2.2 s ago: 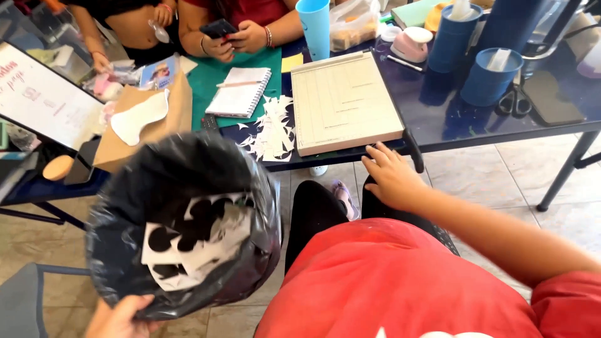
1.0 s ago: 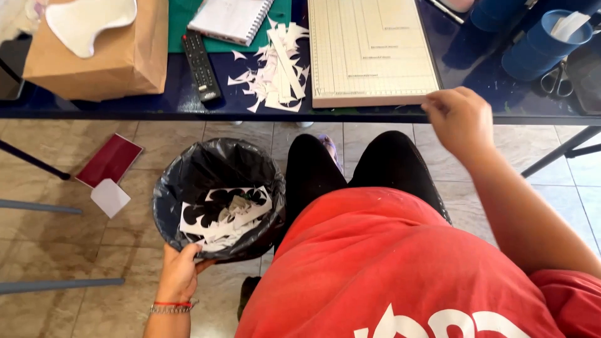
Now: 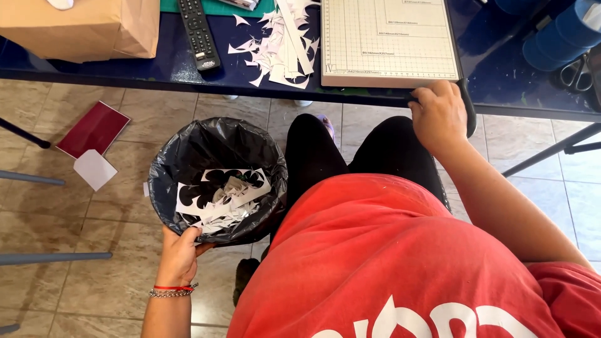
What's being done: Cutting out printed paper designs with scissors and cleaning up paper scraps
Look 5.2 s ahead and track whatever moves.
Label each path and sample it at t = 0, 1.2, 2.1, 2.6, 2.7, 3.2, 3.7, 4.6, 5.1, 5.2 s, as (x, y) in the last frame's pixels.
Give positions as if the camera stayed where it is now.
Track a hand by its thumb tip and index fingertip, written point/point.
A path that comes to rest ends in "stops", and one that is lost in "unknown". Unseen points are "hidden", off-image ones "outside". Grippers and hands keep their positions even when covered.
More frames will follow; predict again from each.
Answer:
black trash bin with black liner: (218, 182) (229, 168) (258, 140) (262, 142) (262, 142) (261, 138) (256, 145) (261, 139) (261, 145) (261, 146)
pile of white paper scraps: (282, 42) (282, 42) (281, 69) (257, 106) (256, 108) (247, 143) (241, 146) hidden hidden hidden
left hand: (199, 229)/(189, 212) (209, 213)/(194, 195) (227, 171)/(214, 147) (232, 159)/(211, 142) (230, 159)/(210, 142) (225, 163)/(218, 146) (228, 168)/(218, 147) (234, 171)/(221, 149) (229, 175)/(211, 147) (232, 175)/(211, 146)
right hand: (414, 103)/(415, 94) (255, 157)/(259, 156) (245, 40)/(264, 20) (223, 100)/(240, 73) (223, 118)/(234, 87) (237, 53)/(227, 34) (252, 114)/(241, 103) (257, 29)/(276, 40) outside (282, 10)/outside

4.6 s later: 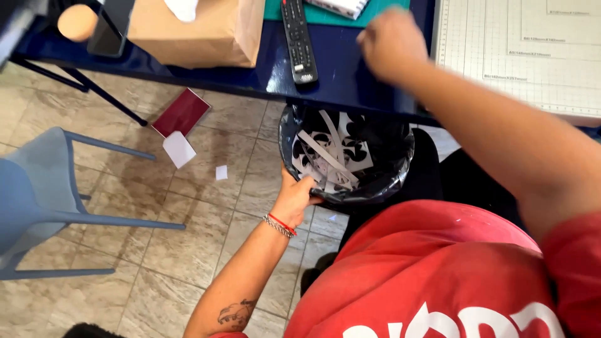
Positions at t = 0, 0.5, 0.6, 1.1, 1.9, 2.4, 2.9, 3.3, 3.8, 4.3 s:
black trash bin with black liner: (347, 153) (345, 158) (345, 159) (345, 154) (338, 152) stops
beige guillotine paper trimmer: (524, 52) (524, 52) (524, 52) (524, 52) (511, 38) (513, 26) (493, 47) (505, 38) (497, 53) (497, 53)
left hand: (317, 182)/(305, 157) (310, 185)/(295, 154) (312, 185)/(296, 153) (319, 181)/(295, 157) (313, 180)/(304, 160) (311, 182)/(302, 164) (308, 185)/(299, 166) stops
right hand: (360, 37)/(377, 50) outside (387, 15)/outside (350, 178)/(341, 168) (584, 98)/(582, 112) outside/(583, 84) (588, 74)/(556, 91) (544, 99)/(534, 117) (581, 88)/(580, 47) (563, 148)/(570, 112)

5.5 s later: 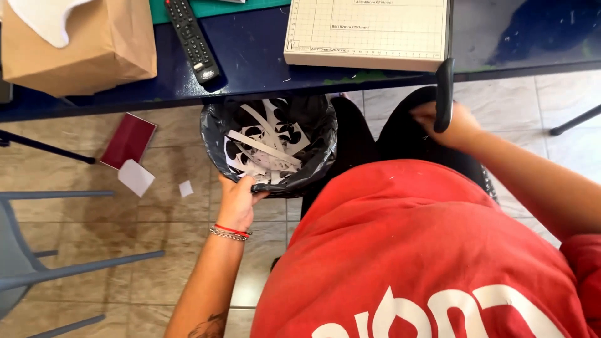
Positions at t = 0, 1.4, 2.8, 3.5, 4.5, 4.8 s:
beige guillotine paper trimmer: (368, 23) outside outside (423, 1) outside outside
right hand: (412, 120)/(407, 113) (434, 74)/(459, 56) (502, 19)/(489, 41) (487, 32)/(505, 14) (297, 6)/outside (277, 78)/(282, 49)

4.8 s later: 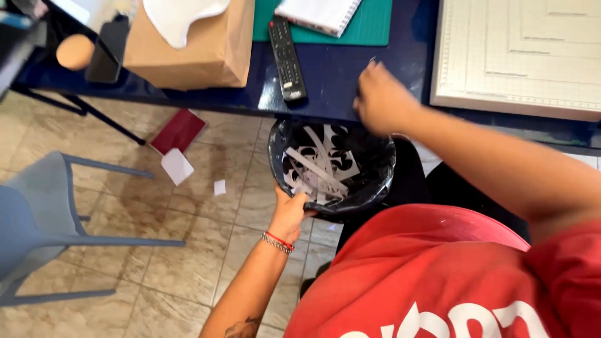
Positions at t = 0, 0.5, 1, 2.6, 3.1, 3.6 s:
black trash bin with black liner: (332, 167) (331, 163) (329, 167) hidden hidden outside
right hand: (354, 101)/(364, 76) (339, 86)/(354, 51) (344, 191)/(344, 188) unknown

